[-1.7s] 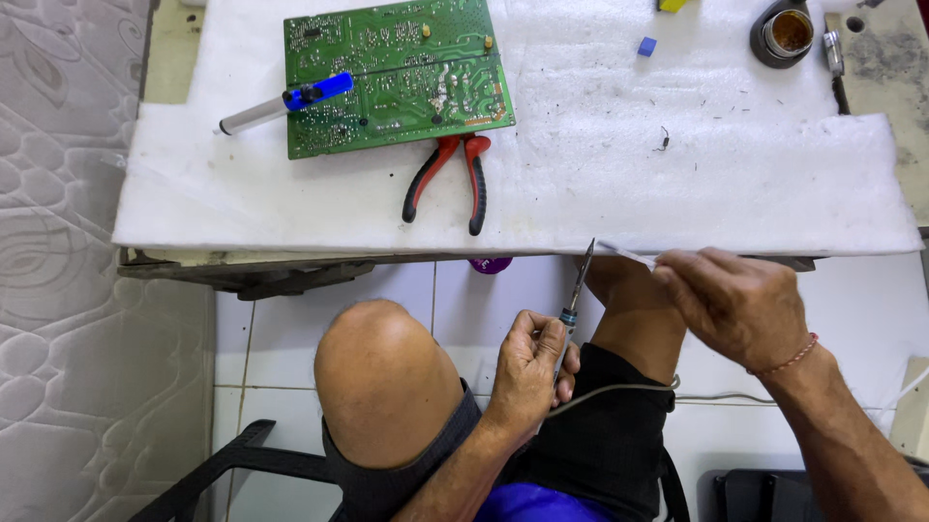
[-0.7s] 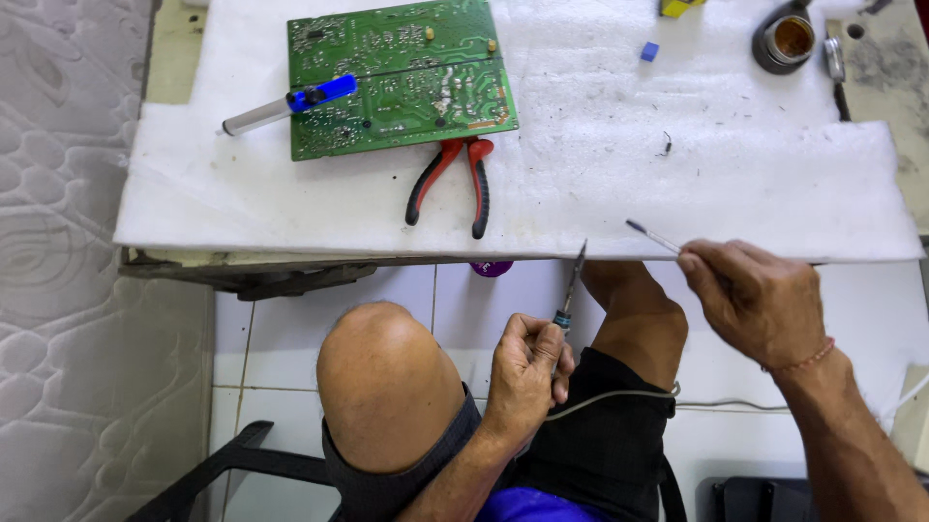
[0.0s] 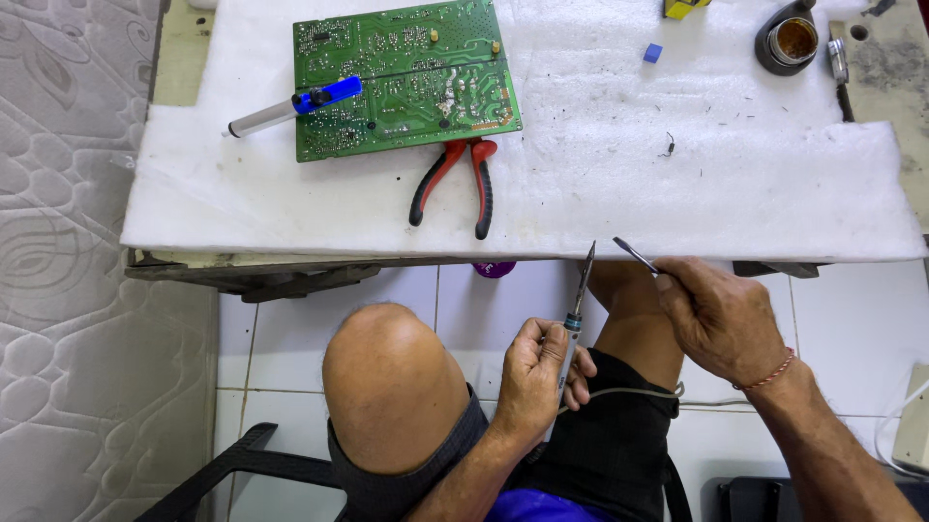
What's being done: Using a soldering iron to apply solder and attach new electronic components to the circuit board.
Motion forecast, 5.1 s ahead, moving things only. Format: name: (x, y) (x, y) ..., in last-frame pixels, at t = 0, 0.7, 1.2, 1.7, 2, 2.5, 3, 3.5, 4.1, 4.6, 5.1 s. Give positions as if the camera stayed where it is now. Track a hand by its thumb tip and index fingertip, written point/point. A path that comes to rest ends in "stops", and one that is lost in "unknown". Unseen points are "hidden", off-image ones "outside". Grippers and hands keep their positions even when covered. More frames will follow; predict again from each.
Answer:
grey soldering iron: (568, 345) (569, 351) (569, 352) (571, 352) (572, 354) (578, 355) (563, 356) (568, 361) (571, 352) (588, 351) (581, 344)
screwdriver with clear and red handle: (653, 270) (626, 289) (657, 256) (638, 276) (644, 257) (651, 251) (641, 272) (634, 249) (619, 304) (668, 246) (657, 267)
left hand: (561, 324)/(568, 341) (557, 324)/(581, 347) (558, 325)/(584, 346) (564, 329)/(572, 352) (563, 329)/(571, 358) (568, 334)/(578, 363) (556, 327)/(584, 348) (560, 329)/(591, 361) (571, 330)/(592, 349) (590, 347)/(603, 361) (591, 345)/(598, 343)
right hand: (666, 281)/(654, 263) (633, 297)/(640, 302) (663, 264)/(674, 278) (643, 286)/(654, 291) (649, 268)/(663, 276) (658, 260)/(687, 277) (647, 281)/(663, 294) (641, 258)/(664, 276) (625, 314)/(642, 312) (673, 256)/(693, 268) (669, 278)/(684, 282)

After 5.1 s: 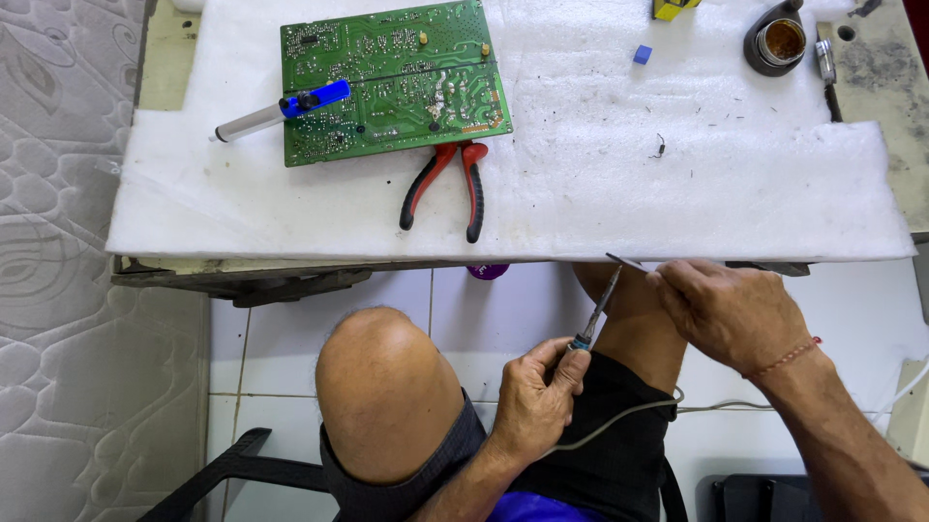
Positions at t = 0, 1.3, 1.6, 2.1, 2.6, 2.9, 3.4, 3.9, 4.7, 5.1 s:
screwdriver with clear and red handle: (649, 271) (666, 270) (661, 284) (656, 285) (678, 292) (665, 298) (690, 283) (664, 298) (668, 298) (678, 287)
left hand: (585, 351)/(592, 349) (586, 355)/(580, 363) (583, 351)/(579, 358) (569, 345)/(594, 357) (605, 370)/(578, 362) (602, 368)/(574, 362) (596, 372)/(568, 366) (586, 365)/(571, 369) (588, 364)/(577, 370) (588, 367)/(581, 374)
right hand: (661, 282)/(677, 286) (672, 278)/(679, 290) (668, 290)/(677, 305) (664, 293)/(670, 304) (688, 300)/(688, 307) (677, 306)/(684, 312) (695, 290)/(703, 299) (675, 306)/(685, 313) (672, 306)/(677, 312) (683, 296)/(685, 301)

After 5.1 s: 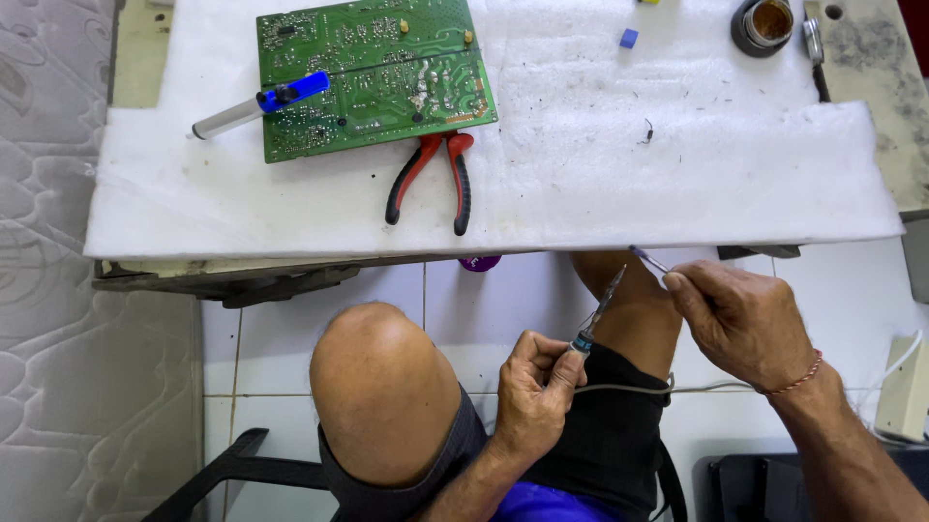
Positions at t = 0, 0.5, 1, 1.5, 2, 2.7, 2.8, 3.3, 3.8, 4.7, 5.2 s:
grey soldering iron: (578, 348) (567, 345) (563, 349) (563, 353) (558, 350) (562, 350) (561, 349) (562, 346) (573, 349) (568, 365) (565, 369)
screwdriver with clear and red handle: (666, 271) (671, 274) (650, 286) (654, 271) (679, 269) (651, 301) (652, 285) (649, 295) (655, 288) (643, 290) (648, 250)
left hand: (577, 354)/(570, 361) (579, 349)/(559, 355) (580, 356)/(556, 356) (580, 358)/(555, 356) (575, 354)/(549, 352) (579, 357)/(552, 353) (575, 353)/(553, 351) (574, 350)/(556, 347) (578, 355)/(568, 357) (561, 349)/(562, 361) (561, 349)/(558, 369)
right hand: (672, 281)/(673, 286) (675, 281)/(679, 284) (655, 294)/(658, 295) (655, 284)/(680, 293) (683, 278)/(702, 293) (656, 309)/(676, 320) (657, 298)/(677, 305) (654, 303)/(663, 309) (661, 296)/(665, 298) (650, 300)/(663, 306) (649, 261)/(679, 277)

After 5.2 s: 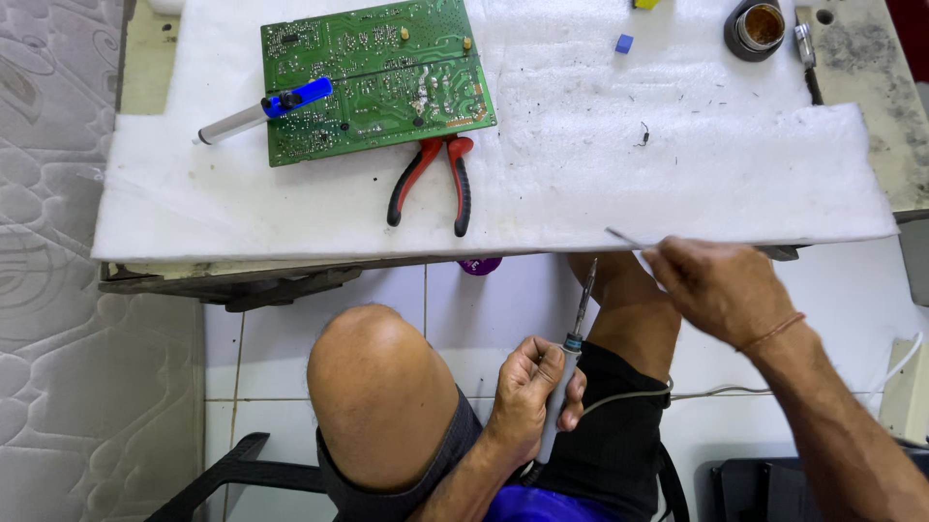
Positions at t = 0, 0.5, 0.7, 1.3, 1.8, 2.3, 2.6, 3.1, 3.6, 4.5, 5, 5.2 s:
grey soldering iron: (565, 367) (560, 358) (571, 364) (532, 343) (526, 316) (545, 340) (612, 368) (777, 197) outside (615, 89) (582, 144) (577, 142)
screwdriver with clear and red handle: (644, 248) (641, 278) (652, 243) (698, 122) (699, 136) stops
blue and silver desoldering pump: (266, 110) (266, 110) (266, 110) (266, 110) (266, 110) (266, 110) (266, 110) (266, 110) (266, 110) outside (322, 19) (317, 31)
left hand: (560, 347)/(557, 367) (557, 340)/(553, 353) (563, 350)/(557, 363) (524, 335)/(541, 328) (515, 302)/(526, 299) (533, 326)/(551, 324) (576, 329)/(589, 341) (817, 312)/(819, 237) (333, 97)/(315, 26) outside outside/(329, 4) (314, 0)/(323, 12)
right hand: (646, 259)/(676, 276) (645, 290)/(658, 294) (655, 276)/(668, 281) (690, 128)/(700, 125) (649, 313)/(648, 292) (521, 466)/(534, 391) (637, 456)/(708, 372) unknown

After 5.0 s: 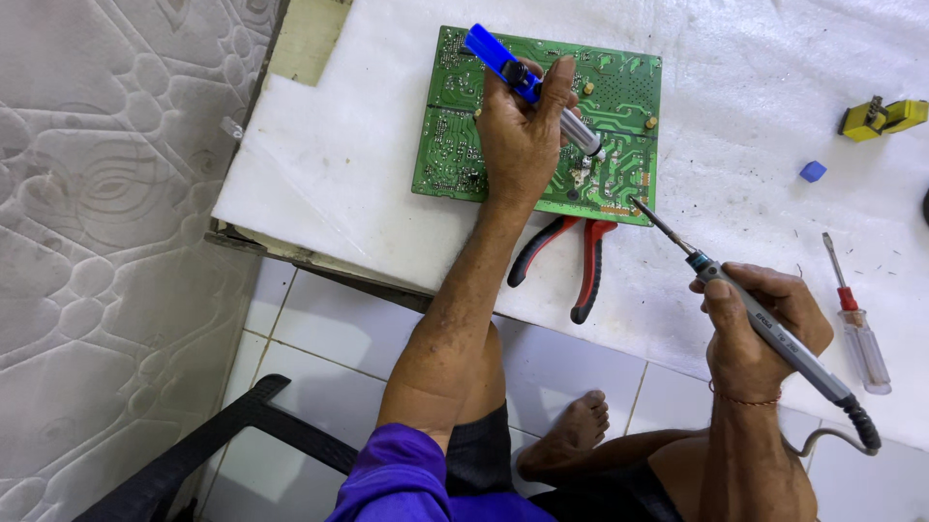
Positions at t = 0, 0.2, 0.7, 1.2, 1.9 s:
grey soldering iron: (746, 307) (741, 302) (785, 318) (707, 243) (731, 167)
blue and silver desoldering pump: (534, 90) (522, 96) (489, 147) (545, 264) (556, 271)
green circuit board: (541, 125) (541, 125) (541, 125) (541, 125) (552, 98)
left hand: (565, 72)/(545, 72) (538, 73)/(534, 75) (510, 111)/(507, 114) (602, 304)/(535, 262) (586, 316)/(535, 270)
right hand: (715, 279)/(733, 272) (710, 276)/(725, 268) (789, 323)/(789, 277) (643, 251)/(687, 220) (680, 162)/(705, 136)

